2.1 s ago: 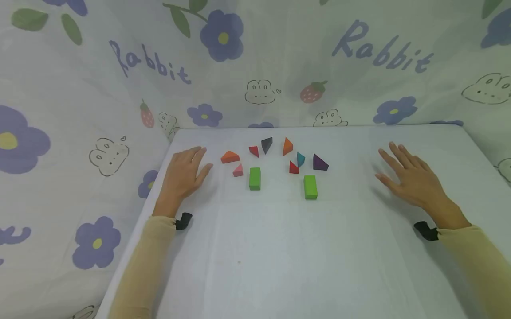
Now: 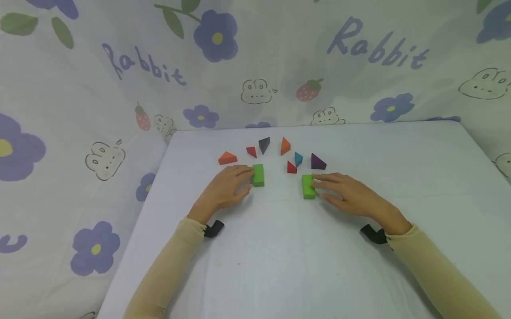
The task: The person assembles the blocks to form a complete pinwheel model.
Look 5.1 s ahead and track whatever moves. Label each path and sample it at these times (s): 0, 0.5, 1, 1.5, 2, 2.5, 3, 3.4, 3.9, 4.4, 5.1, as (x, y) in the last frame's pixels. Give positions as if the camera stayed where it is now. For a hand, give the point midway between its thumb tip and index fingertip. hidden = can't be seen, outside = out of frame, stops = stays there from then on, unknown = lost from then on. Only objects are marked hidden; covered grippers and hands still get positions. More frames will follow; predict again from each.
green rectangular block: (308, 187) (304, 187) (301, 190) (293, 196) (287, 197) (279, 198) (272, 199) (270, 199) stops
right hand: (314, 193) (311, 197) (308, 200) (300, 207) (295, 209) (287, 211) (280, 211) (278, 211) (300, 181) (317, 173) (317, 172)

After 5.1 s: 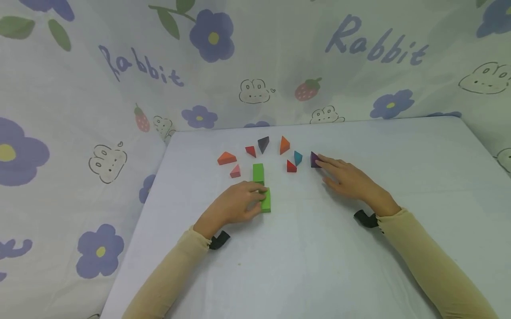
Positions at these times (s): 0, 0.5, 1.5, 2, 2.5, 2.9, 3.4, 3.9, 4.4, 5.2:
left hand: (258, 202) (254, 192) (255, 193) (259, 203) (260, 203) (259, 203) (259, 200) stops

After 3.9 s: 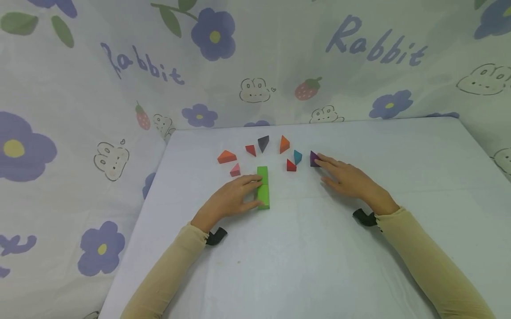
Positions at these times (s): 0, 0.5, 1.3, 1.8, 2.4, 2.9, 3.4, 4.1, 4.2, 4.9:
small red triangular block: (291, 166) (291, 166) (285, 166) (280, 165) (271, 165) (264, 165) stops
right hand: (316, 172) (300, 170) (286, 175) (280, 171) unknown

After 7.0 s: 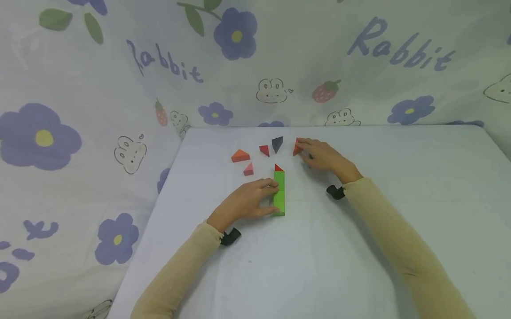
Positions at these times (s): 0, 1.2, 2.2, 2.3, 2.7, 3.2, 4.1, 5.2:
orange triangular block: (297, 147) (293, 158) (287, 164) stops
right hand: (296, 150) (293, 158) (286, 164) (286, 165) (283, 168) (278, 169) (279, 171) (312, 161)

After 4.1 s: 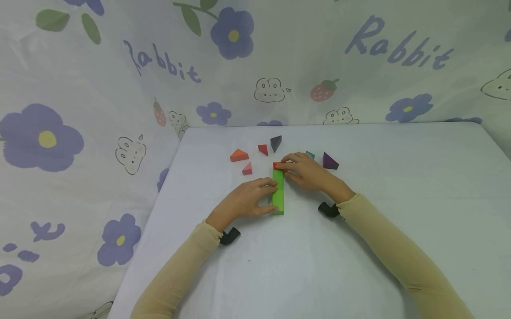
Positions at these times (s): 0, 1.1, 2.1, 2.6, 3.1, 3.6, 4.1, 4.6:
small teal triangular block: (311, 155) (309, 157) (308, 157) (306, 158) (302, 158) (303, 157) (288, 154) (282, 158)
right hand: (277, 171) (311, 160) (304, 156) (310, 162) (303, 160) (307, 162) (290, 160) (281, 162)

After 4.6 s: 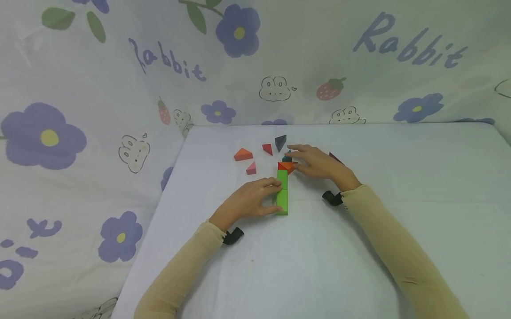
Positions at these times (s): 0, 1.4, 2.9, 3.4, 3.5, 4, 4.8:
right hand: (286, 162) (281, 167) (281, 175) (287, 172) (288, 173) (286, 174) (310, 161)

